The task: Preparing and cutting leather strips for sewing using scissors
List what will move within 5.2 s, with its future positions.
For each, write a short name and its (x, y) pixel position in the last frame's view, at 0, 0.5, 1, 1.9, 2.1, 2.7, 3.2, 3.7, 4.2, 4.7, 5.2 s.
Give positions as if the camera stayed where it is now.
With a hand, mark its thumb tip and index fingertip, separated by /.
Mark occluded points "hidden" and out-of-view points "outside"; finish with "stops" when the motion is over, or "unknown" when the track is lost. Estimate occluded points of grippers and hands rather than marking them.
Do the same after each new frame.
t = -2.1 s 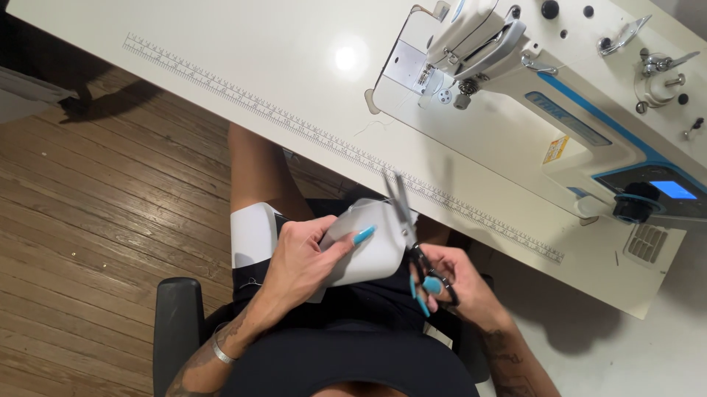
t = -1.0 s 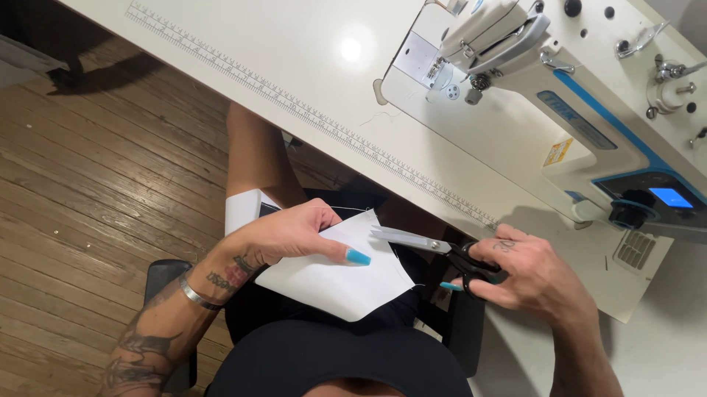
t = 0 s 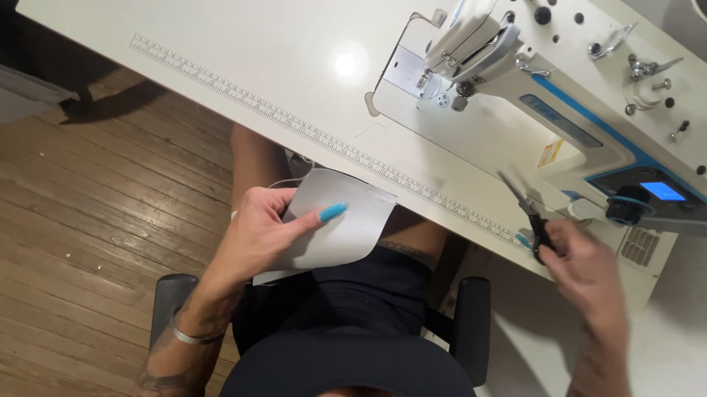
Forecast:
black and white leather strip: (331, 226) (344, 228) (363, 228) (328, 274) (319, 276) (295, 250) (306, 219) (357, 211) (325, 234) (347, 204) (323, 196)
left hand: (336, 213)/(332, 225) (349, 213)/(344, 230) (356, 206)/(360, 232) (319, 117)/(343, 89) (384, 175)/(418, 133) (394, 1)/outside outside (321, 235)/(338, 204) (346, 218)/(311, 225) (334, 155)/(290, 184) (190, 150)/(200, 154)
right hand: (534, 250)/(538, 235) (546, 250)/(544, 242) (524, 246)/(527, 231) (411, 258)/(399, 257) (385, 272)/(379, 266) (354, 243)/(346, 248) (385, 207)/(371, 231) (427, 198)/(405, 195) (312, 297)/(387, 223) (493, 271)/(491, 253) (581, 288)/(573, 259)

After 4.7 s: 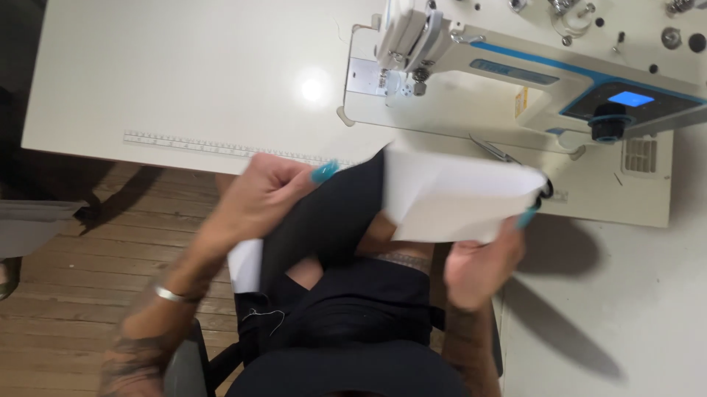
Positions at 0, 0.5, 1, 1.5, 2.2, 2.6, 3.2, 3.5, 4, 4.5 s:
black and white leather strip: (348, 210) (324, 210) (276, 121) (274, 116) (296, 122) (245, 110) (245, 111) stops
left hand: (319, 171)/(291, 208) (198, 211)/(208, 212) (83, 23)/outside (365, 161)/(385, 130) (317, 99)/(325, 66) (308, 137)/(320, 102) (357, 148)/(370, 113) (357, 150)/(366, 114) (354, 149)/(372, 118) (353, 150)/(374, 122)
right hand: (501, 222)/(494, 208) (584, 208)/(569, 186) (498, 168)/(491, 157) (491, 168)/(519, 163) (360, 189)/(370, 152) (407, 183)/(411, 140) (367, 144)/(368, 114) (379, 151)/(387, 116) (391, 149)/(398, 112) (395, 149)/(399, 114)

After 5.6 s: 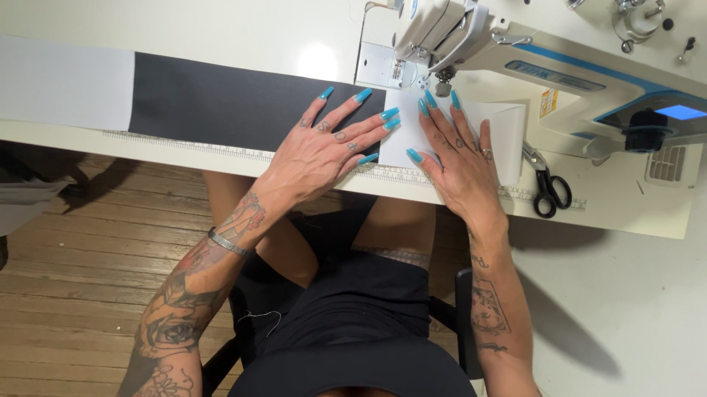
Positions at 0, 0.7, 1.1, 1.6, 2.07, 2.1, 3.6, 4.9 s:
black and white leather strip: (252, 107) (248, 104) (247, 104) (250, 111) (249, 111) (248, 110) (262, 74) (262, 72)
left hand: (366, 157)/(390, 127) (370, 162)/(391, 128) (366, 160)/(392, 128) (342, 184)/(366, 172) (315, 156)/(331, 114) (318, 158)/(335, 112) (361, 129)/(375, 89) (360, 128)/(376, 88)
right hand: (415, 154)/(423, 114) (397, 138)/(388, 104) (398, 126)/(384, 96) (378, 143)/(382, 99) (377, 157)/(392, 97) (380, 156)/(397, 98) (393, 156)/(393, 99) (393, 155)/(394, 100)

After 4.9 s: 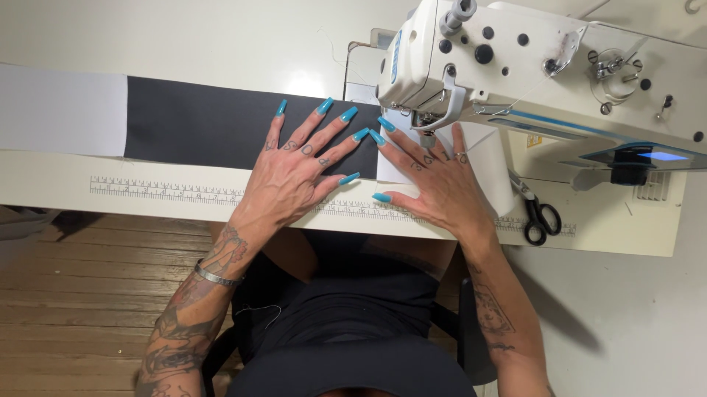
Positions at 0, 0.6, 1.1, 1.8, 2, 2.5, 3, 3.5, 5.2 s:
black and white leather strip: (245, 128) (244, 127) (243, 128) (240, 129) (244, 133) (243, 144) (237, 156) (238, 153) (245, 97)
left hand: (347, 178)/(361, 138) (346, 176)/(359, 138) (346, 176)/(359, 138) (333, 176)/(351, 138) (335, 165)/(348, 139) (348, 157)/(351, 117) (345, 170)/(349, 130) (345, 167)/(351, 126) unknown
right hand: (382, 198)/(380, 145) (382, 198)/(379, 147) (382, 198)/(380, 147) (404, 192)/(395, 151) (399, 181)/(396, 151) (405, 186)/(417, 144) (401, 203)/(416, 157) (402, 199)/(417, 153) (411, 126)/(445, 121)

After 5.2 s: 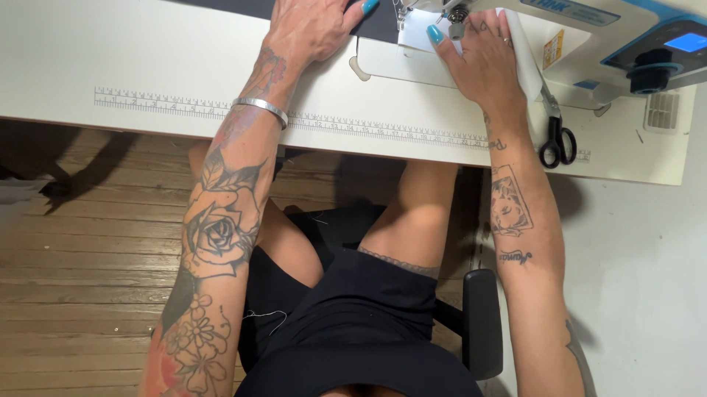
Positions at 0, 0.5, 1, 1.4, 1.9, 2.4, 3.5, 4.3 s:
black and white leather strip: (260, 9) (380, 20) outside outside outside outside (362, 183) (359, 179)
right hand: (435, 34)/(464, 40) (442, 27)/(468, 43) (445, 37)/(464, 37) (454, 36)/(462, 38) (463, 50)/(468, 33) (452, 35)/(452, 52) (590, 145)/(592, 127) (574, 161)/(579, 151)

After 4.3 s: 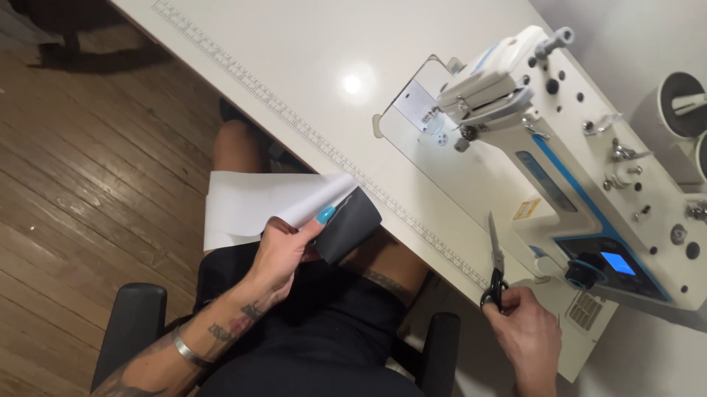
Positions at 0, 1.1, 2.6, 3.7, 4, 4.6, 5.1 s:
black-handled scissors: (497, 270) (391, 213) (419, 226) (346, 190) (363, 164) (375, 221) (287, 245)
black and white leather strip: (315, 212) (319, 211) (310, 219) (223, 265) (210, 309) (155, 330) (191, 332)
left hand: (325, 218)/(326, 208) (316, 209)/(309, 235) (289, 206)/(277, 242) (238, 315)/(249, 298) (219, 317)/(238, 282) (198, 297)/(168, 315) (265, 245)/(201, 292)
right hand: (493, 308)/(501, 304) (392, 243)/(406, 249) (429, 273)/(418, 254) (285, 227)/(307, 212) (301, 189)/(340, 173) (349, 265)/(369, 239) (245, 313)/(256, 260)

